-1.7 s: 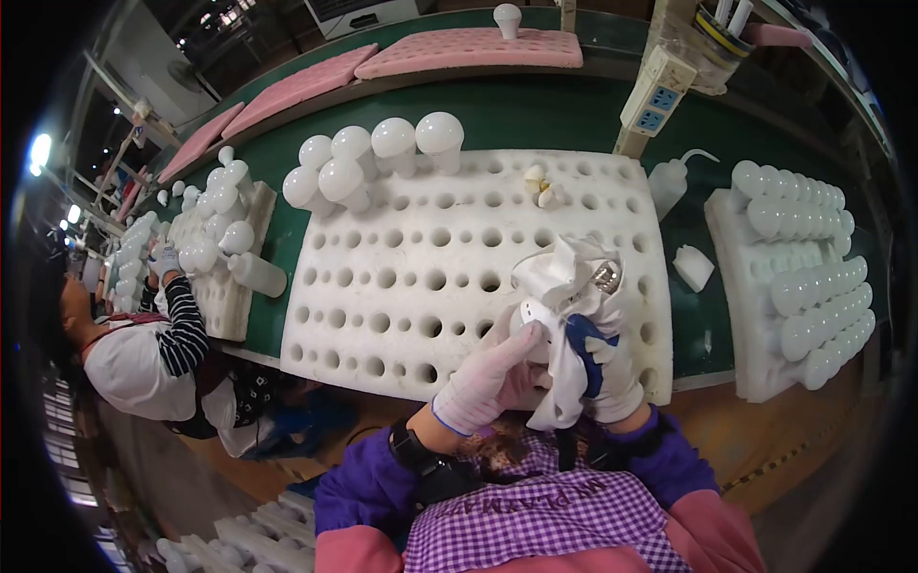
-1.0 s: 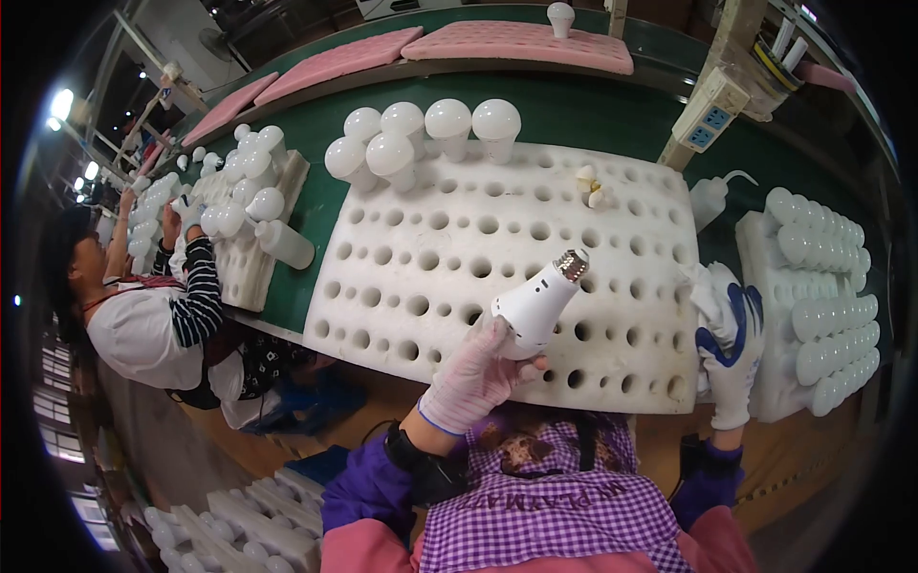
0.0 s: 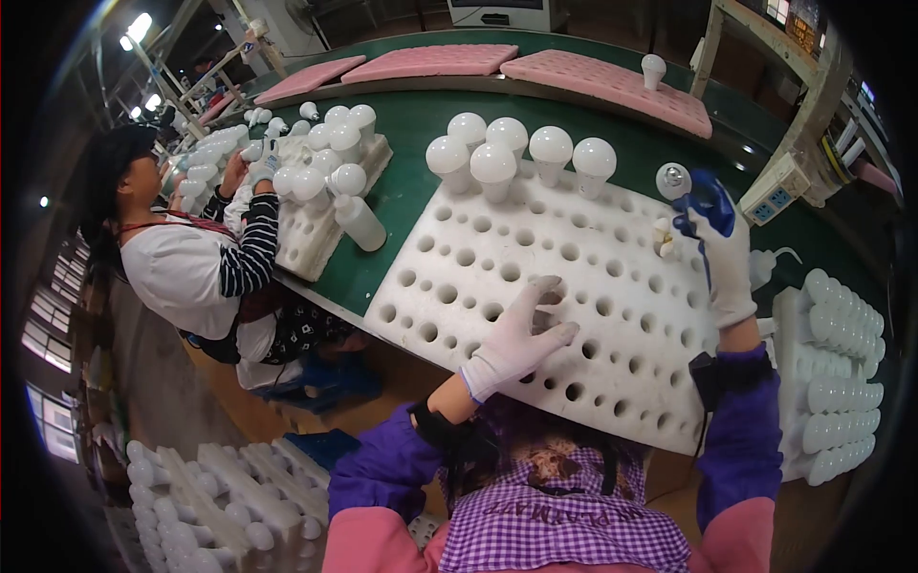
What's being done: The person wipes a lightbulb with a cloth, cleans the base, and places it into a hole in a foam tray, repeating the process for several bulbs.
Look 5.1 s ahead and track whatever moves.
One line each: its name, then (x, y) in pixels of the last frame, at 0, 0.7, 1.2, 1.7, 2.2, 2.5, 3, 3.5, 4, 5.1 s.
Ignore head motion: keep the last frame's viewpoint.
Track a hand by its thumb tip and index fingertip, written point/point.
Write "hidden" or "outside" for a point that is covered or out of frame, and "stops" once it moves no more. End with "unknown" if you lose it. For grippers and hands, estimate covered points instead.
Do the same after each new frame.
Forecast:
white LED bulb: (673, 180) (539, 134) stops
white LED bulb: (493, 168) (537, 196) (550, 312) (551, 338) (555, 337) (558, 342) (560, 332) (655, 168) (604, 126) (604, 126)
white LED bulb: (449, 160) (449, 160) (449, 160) (449, 160) (449, 160) (449, 160) (449, 160) (449, 160) (462, 157) (539, 357)
left hand: (568, 326)/(552, 275) (548, 222)/(513, 157) (561, 353)/(526, 275) (518, 347)/(541, 320) (561, 381)/(532, 300) (543, 365)/(546, 320) (563, 374)/(540, 295) (509, 232)/(474, 196) (484, 173)/(443, 133) (523, 374)/(537, 330)
right hand: (686, 213)/(686, 182) (608, 263)/(579, 252) (629, 278)/(587, 286) (577, 357)/(577, 300) (592, 338)/(586, 305) (589, 359)/(590, 304) (597, 332)/(590, 303) (676, 204)/(673, 180) (586, 301)/(573, 274) (575, 388)/(577, 333)

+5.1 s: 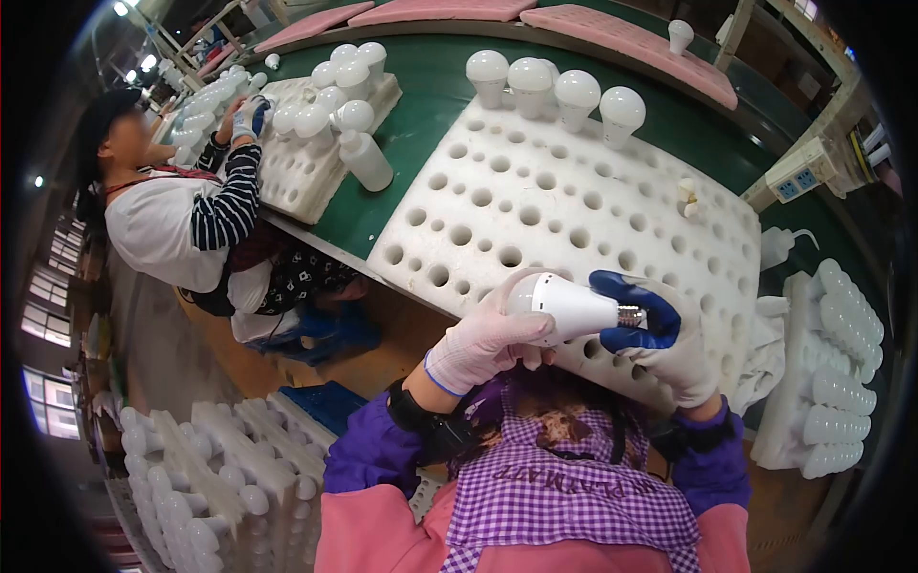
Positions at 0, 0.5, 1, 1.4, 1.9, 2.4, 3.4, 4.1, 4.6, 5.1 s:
white LED bulb: (565, 308) (570, 300) (580, 296) (587, 300) (591, 304) (588, 305) (587, 294) (564, 278) (564, 283) (559, 276)
small yellowish-white cleaning wad: (688, 198) (688, 198) (688, 198) (682, 207) (627, 276) (617, 285) (646, 270) (673, 225) (599, 267) (666, 208)
left hand: (551, 325)/(562, 279) (572, 343)/(551, 262) (586, 333)/(557, 270) (587, 331)/(567, 275) (591, 334)/(570, 275) (596, 335)/(572, 276) (591, 326)/(562, 268) (581, 318)/(536, 254) (585, 320)/(536, 260) (536, 286)/(538, 261)
right hand: (603, 344)/(608, 284) (609, 316)/(607, 269) (716, 207)/(723, 181) (675, 213)/(678, 201) (620, 292)/(633, 276) (617, 312)/(624, 284) (640, 293)/(655, 259) (669, 248)/(677, 215) (606, 304)/(604, 265) (658, 235)/(670, 199)

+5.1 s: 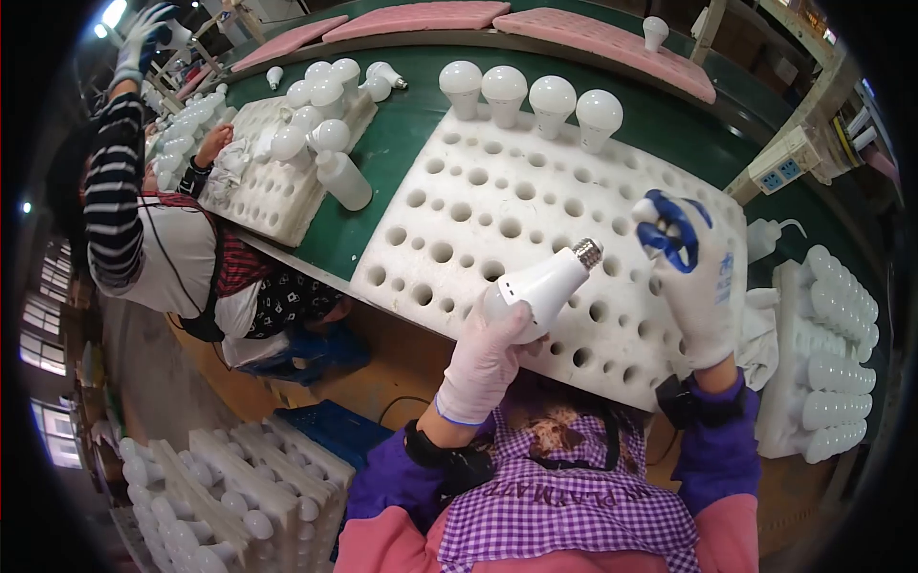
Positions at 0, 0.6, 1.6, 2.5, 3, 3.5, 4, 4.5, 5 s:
white LED bulb: (541, 291) (541, 292) (543, 281) (574, 310) (579, 313) (640, 320) (718, 382) (698, 339) (679, 311)
white wiping cloth: (759, 337) (759, 337) (759, 337) (759, 337) (759, 337) (758, 315) (754, 381) (723, 362) (714, 344)
small yellowish-white cleaning wad: (647, 215) (669, 212) (585, 261) (656, 277) (638, 204) (660, 206) stops
left hand: (519, 302)/(520, 276) (480, 278)/(562, 294) (494, 271)/(547, 271) (548, 329)/(559, 327) (575, 356)/(551, 287) (600, 296)/(630, 310) (696, 334)/(711, 365) (693, 377)/(680, 310) (677, 339)/(647, 284)
right hand: (641, 242)/(651, 204) (667, 219)/(674, 193) (606, 288)/(604, 258) (663, 310)/(675, 259) (650, 222)/(651, 196) (731, 352)/(747, 330) (755, 370)/(767, 330) (750, 329)/(732, 317) (734, 341)/(755, 305)

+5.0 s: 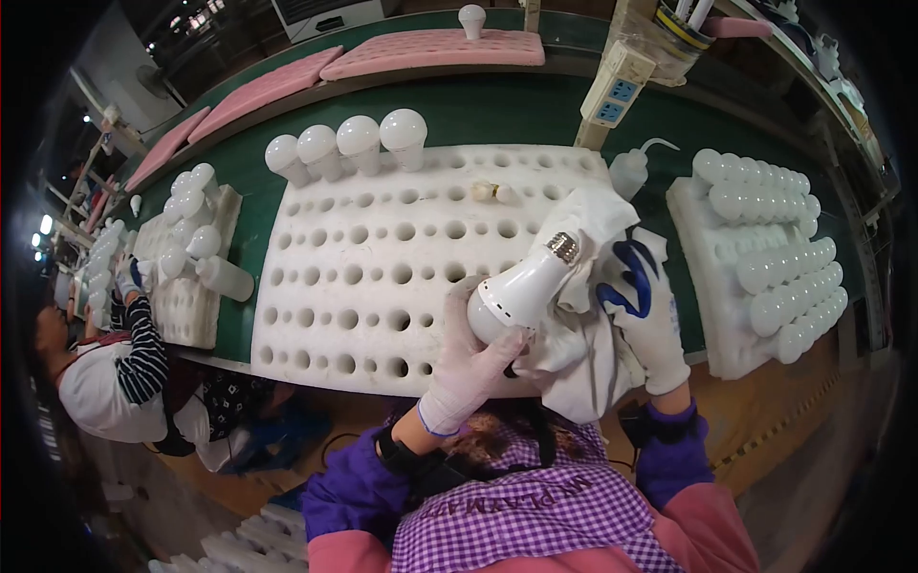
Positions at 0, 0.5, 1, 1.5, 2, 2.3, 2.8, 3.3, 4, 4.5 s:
white LED bulb: (519, 294) (492, 297) (508, 316) (534, 310) (525, 326) (544, 317) (541, 310) (544, 327) (521, 317) (451, 287)
white wiping cloth: (584, 308) (584, 306) (543, 306) (577, 331) (554, 304) (534, 332) (534, 322) (518, 300) (501, 320) (536, 310)
left hand: (519, 324)/(481, 279) (493, 331)/(462, 286) (527, 343)/(517, 306) (526, 352)/(495, 288) (543, 361)/(502, 289) (480, 314)/(502, 282) (519, 351)/(495, 287) (478, 309)/(523, 315) (469, 328)/(496, 295) (433, 328)/(416, 279)
right hand: (611, 295)/(626, 246) (596, 305)/(587, 262) (569, 290)/(560, 260) (603, 287)/(585, 269) (585, 311)/(584, 264) (539, 359)/(555, 278) (528, 353)/(547, 269) (537, 367)/(541, 289) (521, 347)/(531, 286) (579, 288)/(576, 240)

